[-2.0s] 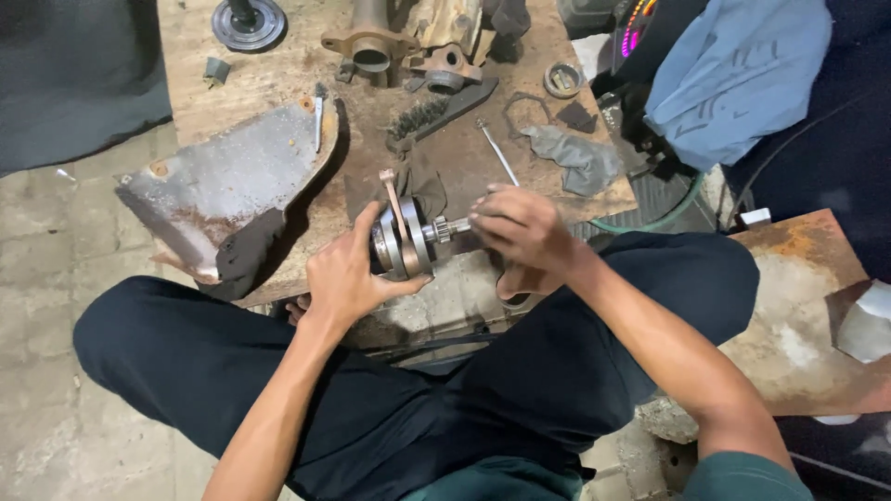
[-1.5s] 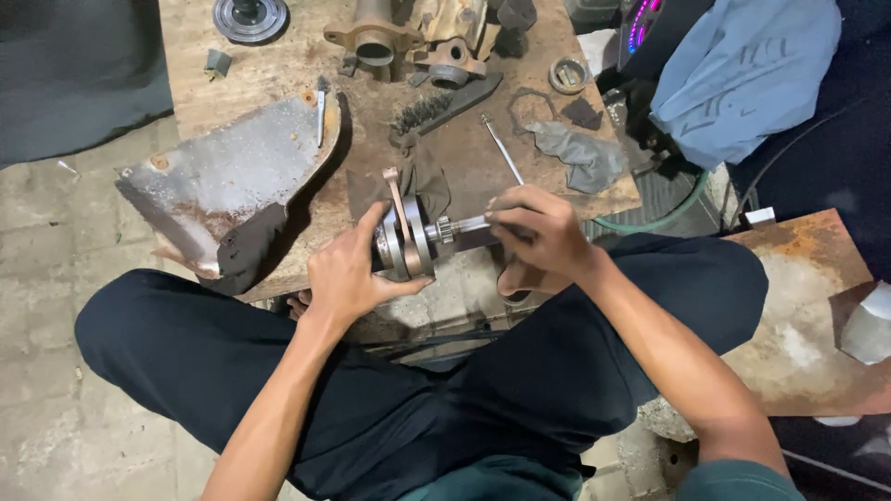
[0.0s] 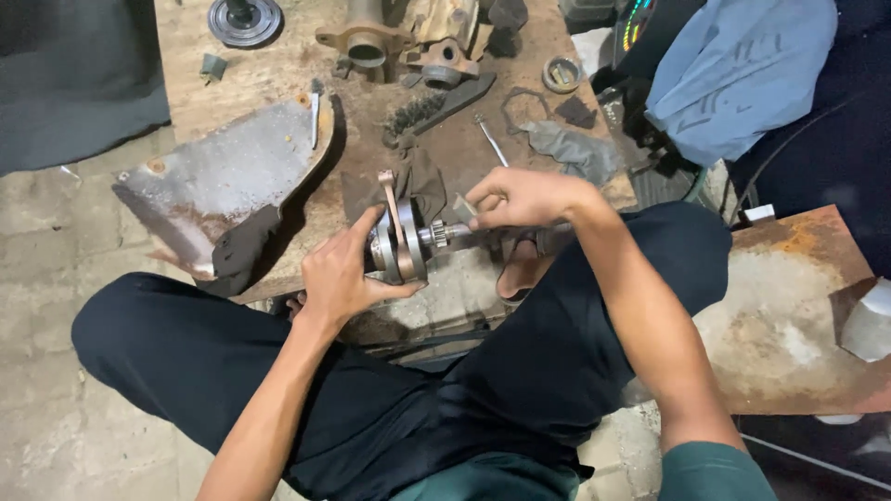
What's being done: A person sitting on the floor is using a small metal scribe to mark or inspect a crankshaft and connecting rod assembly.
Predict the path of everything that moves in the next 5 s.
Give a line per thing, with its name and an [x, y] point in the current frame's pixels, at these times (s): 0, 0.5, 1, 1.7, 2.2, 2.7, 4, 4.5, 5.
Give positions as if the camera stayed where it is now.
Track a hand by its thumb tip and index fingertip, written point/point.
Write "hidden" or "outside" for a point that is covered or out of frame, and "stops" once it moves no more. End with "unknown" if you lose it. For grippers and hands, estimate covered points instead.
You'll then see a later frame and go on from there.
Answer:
right hand: [480, 225]/[477, 228] [461, 224]/[479, 230] [476, 226]/[478, 229] [476, 221]/[475, 226] [466, 226]/[477, 226] [464, 227]/[476, 227] [456, 226]/[444, 202] [482, 218]/[463, 210] [467, 222]/[470, 224]

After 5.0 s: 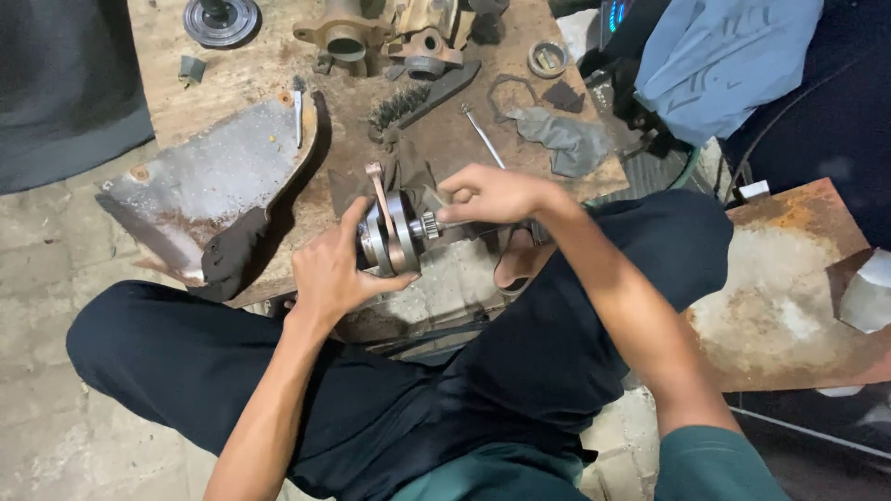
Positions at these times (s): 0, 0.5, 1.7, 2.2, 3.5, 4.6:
small piece of grey sandpaper: [437, 202] [456, 206] [467, 207] [480, 199] [483, 164] [483, 189]
right hand: [454, 217]/[458, 219] [466, 219]/[452, 217] [480, 221]/[466, 203] [467, 225]/[453, 209] [482, 168]/[479, 159] [469, 197]/[460, 180]

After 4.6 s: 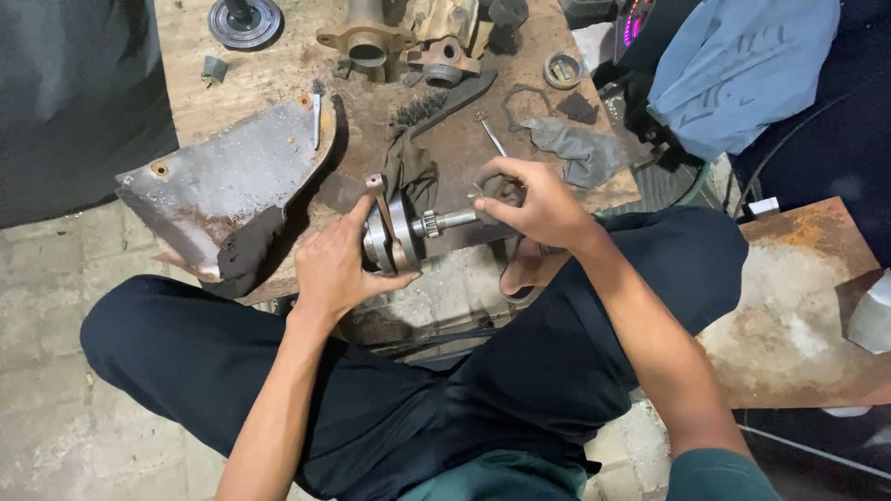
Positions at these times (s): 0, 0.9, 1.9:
small piece of grey sandpaper: [498, 192] [484, 197] [480, 201]
left hand: [415, 278]/[367, 193] [418, 279]/[362, 179] [367, 199]/[355, 177]
right hand: [484, 200]/[476, 183] [475, 213]/[470, 203] [475, 218]/[481, 211]

